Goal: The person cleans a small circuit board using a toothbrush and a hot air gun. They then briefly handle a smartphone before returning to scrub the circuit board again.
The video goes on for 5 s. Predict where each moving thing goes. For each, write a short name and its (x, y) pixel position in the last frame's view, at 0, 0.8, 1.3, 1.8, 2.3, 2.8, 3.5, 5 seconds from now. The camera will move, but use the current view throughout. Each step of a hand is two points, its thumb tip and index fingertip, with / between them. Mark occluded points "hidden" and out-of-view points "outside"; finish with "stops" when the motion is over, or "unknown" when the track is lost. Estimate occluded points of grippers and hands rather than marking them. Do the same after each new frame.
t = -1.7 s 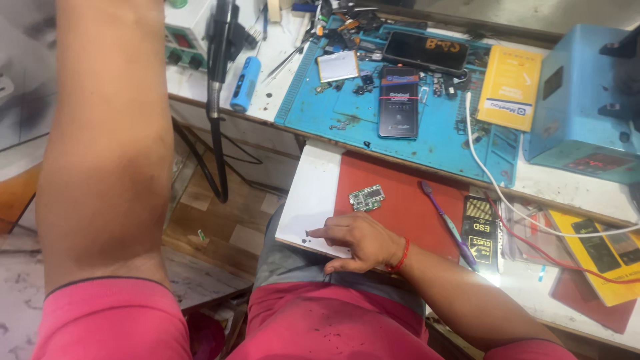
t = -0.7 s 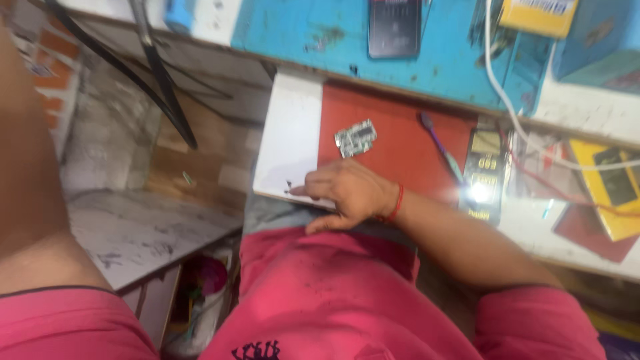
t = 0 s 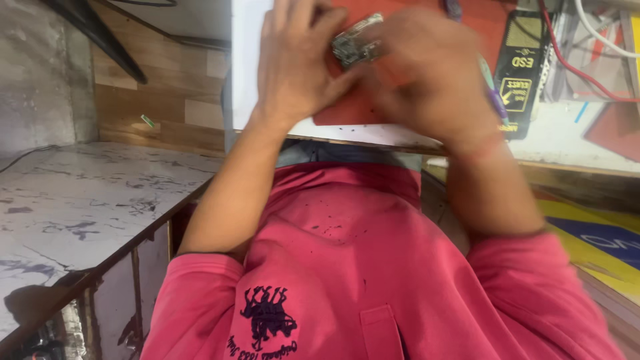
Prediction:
purple toothbrush: (486, 72) (381, 57) (374, 76) (380, 59) (375, 51) (371, 73) (373, 54) (360, 28)
left hand: (363, 63)/(341, 17) (356, 73)/(339, 29) (359, 74)/(340, 35) (361, 74)/(340, 36) (361, 75)/(339, 27) (361, 79)/(338, 23) (361, 79)/(337, 31) (348, 63)/(319, 27)
right hand: (372, 78)/(380, 53) (403, 102)/(377, 59) (404, 96)/(387, 63) (419, 96)/(390, 52) (409, 91)/(382, 53) (397, 94)/(368, 61) (411, 94)/(380, 55) (412, 43)/(366, 17)

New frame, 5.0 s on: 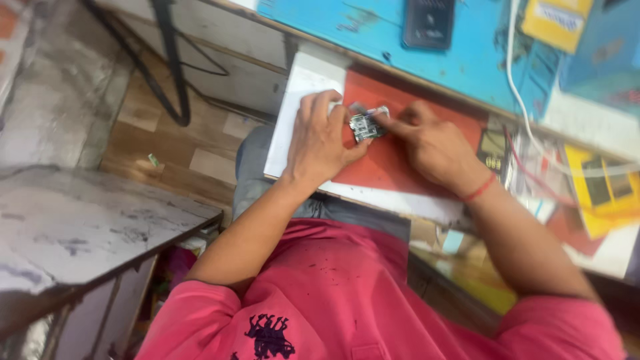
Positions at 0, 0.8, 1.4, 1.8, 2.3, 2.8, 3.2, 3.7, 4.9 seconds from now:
small green circuit board: (368, 124) (371, 119) (370, 118) (371, 116) (370, 117) (369, 115) (372, 115) (377, 116) (388, 115)
purple toothbrush: (371, 117) (383, 107) (367, 127) (369, 125) (376, 112) (376, 111) (379, 111) (375, 124) (385, 130)
left hand: (362, 140)/(345, 113) (365, 138)/(348, 110) (364, 135)/(348, 105) (366, 133)/(348, 106) (366, 134)/(350, 105) (365, 134)/(346, 102) (366, 132)/(348, 108) (367, 139)/(352, 111) (379, 140)/(369, 114)
right hand: (410, 135)/(379, 112) (410, 141)/(383, 119) (407, 140)/(380, 121) (411, 135)/(387, 117) (412, 134)/(388, 115) (412, 136)/(384, 116) (414, 136)/(387, 118) (410, 144)/(385, 124) (418, 158)/(400, 127)

